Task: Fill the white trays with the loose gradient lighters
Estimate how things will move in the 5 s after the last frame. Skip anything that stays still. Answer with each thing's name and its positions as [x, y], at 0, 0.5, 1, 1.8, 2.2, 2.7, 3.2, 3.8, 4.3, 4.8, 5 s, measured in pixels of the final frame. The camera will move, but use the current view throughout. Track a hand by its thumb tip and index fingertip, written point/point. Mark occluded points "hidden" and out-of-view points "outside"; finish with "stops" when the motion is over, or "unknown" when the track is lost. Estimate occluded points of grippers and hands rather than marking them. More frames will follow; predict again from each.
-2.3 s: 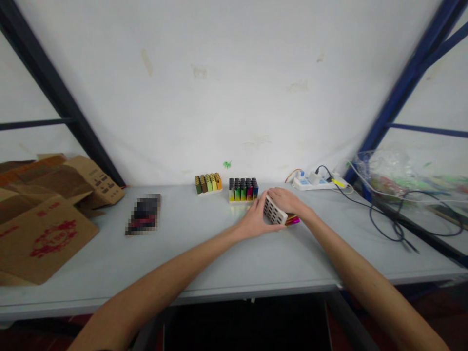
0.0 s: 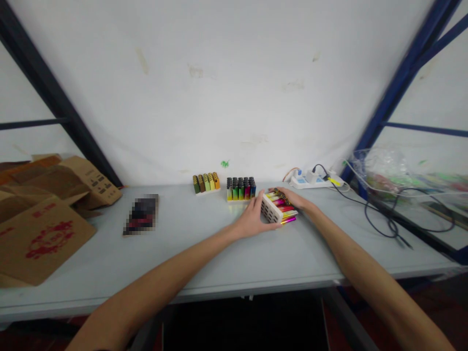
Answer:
right hand: [277, 192]/[268, 192] [278, 194]/[271, 192] [280, 194]/[274, 193] [267, 202]/[260, 196] [267, 201]/[260, 196] [274, 198]/[265, 195] [279, 196]/[270, 194] [276, 189]/[271, 192] [267, 208]/[259, 199] [268, 209]/[259, 198] [268, 205]/[261, 199]

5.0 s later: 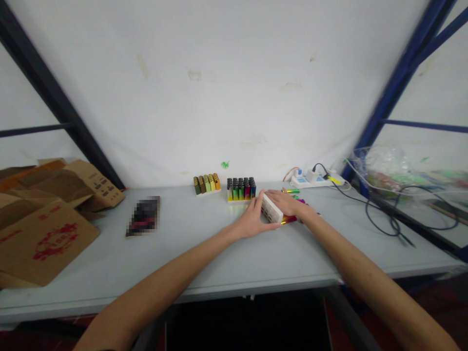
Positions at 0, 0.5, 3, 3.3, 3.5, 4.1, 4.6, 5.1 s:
white plastic lighter tray: [271, 210] [271, 209] [266, 213] [257, 213] [252, 217] [209, 215] [212, 200] [206, 201]
bunch of gold-topped gradient lighters: [290, 213] [290, 209] [292, 210] [294, 209] [302, 207] stops
bunch of black-topped gradient lighters: [241, 189] [241, 189] [241, 189] [241, 189] [241, 189] [241, 189] [241, 192] [245, 198]
left hand: [281, 227]/[263, 189] [281, 228]/[263, 189] [274, 231]/[266, 192] [263, 233]/[262, 204] [253, 232]/[251, 208] [201, 230]/[202, 219] [221, 210]/[218, 188] [252, 214]/[240, 182]
right hand: [269, 205]/[262, 199] [276, 196]/[269, 195] [267, 204]/[261, 201] [268, 199]/[263, 198] [266, 195]/[264, 194] [249, 198]/[245, 180] [248, 200]/[243, 189] [257, 190]/[253, 188]

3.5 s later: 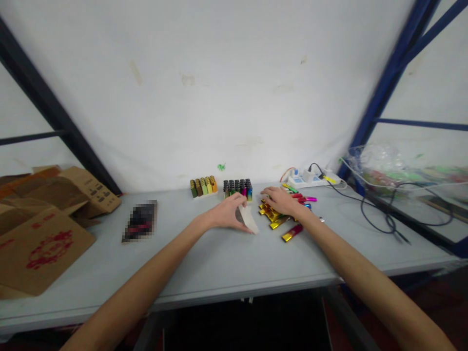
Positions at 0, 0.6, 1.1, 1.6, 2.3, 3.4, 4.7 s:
white plastic lighter tray: [247, 218] [205, 218] [208, 203] [202, 204] stops
white plastic lighter tray: [236, 203] [236, 203] [237, 205] [240, 209] [245, 214] [253, 206] [253, 210]
bunch of black-topped gradient lighters: [238, 188] [238, 188] [237, 194] [241, 200] [246, 205] [254, 200] [271, 216]
left hand: [250, 233]/[248, 210] [198, 234]/[199, 222] [218, 213]/[214, 191] [248, 216]/[236, 184] [247, 222]/[243, 188] [258, 215]/[251, 181] [266, 223]/[257, 190]
right hand: [263, 196]/[261, 195] [246, 200]/[241, 182] [244, 202]/[239, 190] [252, 191]/[249, 190] [242, 206]/[239, 189] [254, 197]/[252, 182] [254, 203]/[245, 198]

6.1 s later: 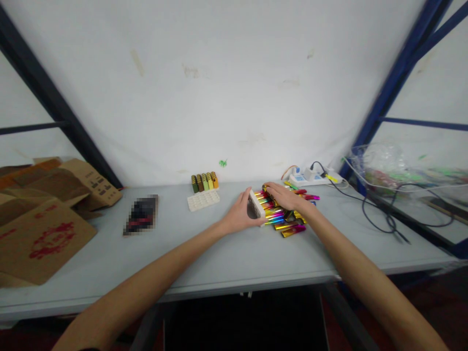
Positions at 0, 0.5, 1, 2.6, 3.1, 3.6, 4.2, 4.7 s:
right hand: [268, 190]/[261, 191] [272, 193]/[267, 197] [255, 196]/[248, 195] [272, 193]/[268, 193] [256, 204]/[249, 198] [263, 201]/[256, 198] [273, 194]/[268, 192] [256, 211]/[249, 200]

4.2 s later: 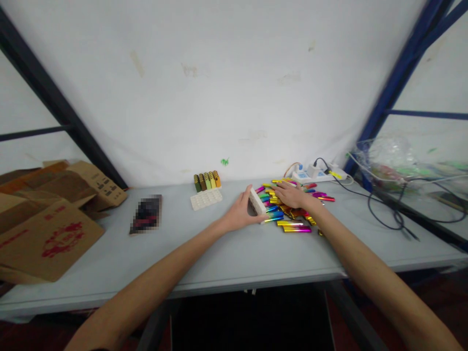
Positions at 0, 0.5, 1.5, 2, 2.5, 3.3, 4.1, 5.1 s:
white plastic lighter tray: [206, 199] [206, 199] [206, 199] [206, 199] [206, 199] [206, 199] [224, 194] [222, 194]
white plastic lighter tray: [256, 204] [256, 203] [244, 204] [235, 205] [218, 225] [222, 208] [233, 209] [235, 209]
left hand: [268, 219]/[252, 185] [266, 219]/[252, 185] [253, 218]/[248, 191] [244, 220]/[235, 203] [220, 243]/[213, 226] [233, 216]/[229, 200] [245, 217]/[244, 200] [246, 217]/[244, 200]
right hand: [276, 192]/[271, 190] [258, 209]/[251, 198] [265, 196]/[260, 192] [260, 199]/[256, 197] [257, 197]/[253, 193] [257, 199]/[253, 194] [280, 188]/[282, 183] [272, 185]/[269, 180]

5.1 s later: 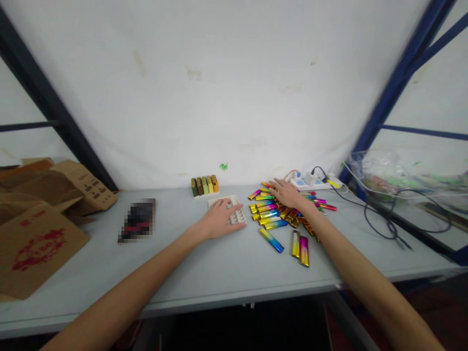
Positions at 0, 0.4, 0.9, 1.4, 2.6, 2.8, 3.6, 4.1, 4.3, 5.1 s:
white plastic lighter tray: [223, 201] [222, 201] [229, 204] [235, 204] [236, 201] [234, 202] stops
gold and red gradient lighter: hidden [274, 188] [266, 192] [256, 200] [262, 195] [261, 195] [265, 197] [263, 199] [263, 200] [259, 204]
left hand: [245, 225]/[243, 207] [245, 225]/[243, 207] [252, 232]/[248, 207] [242, 237]/[244, 210] [237, 226]/[235, 203] [235, 231]/[232, 205] [228, 239]/[229, 205] stops
right hand: [271, 191]/[267, 186] [269, 192]/[271, 196] [267, 191]/[268, 185] [259, 192]/[257, 196] [260, 186]/[263, 198] [259, 188]/[265, 199] [256, 193]/[267, 203] [255, 198]/[264, 206] [254, 199]/[263, 207] [254, 207]/[258, 211]

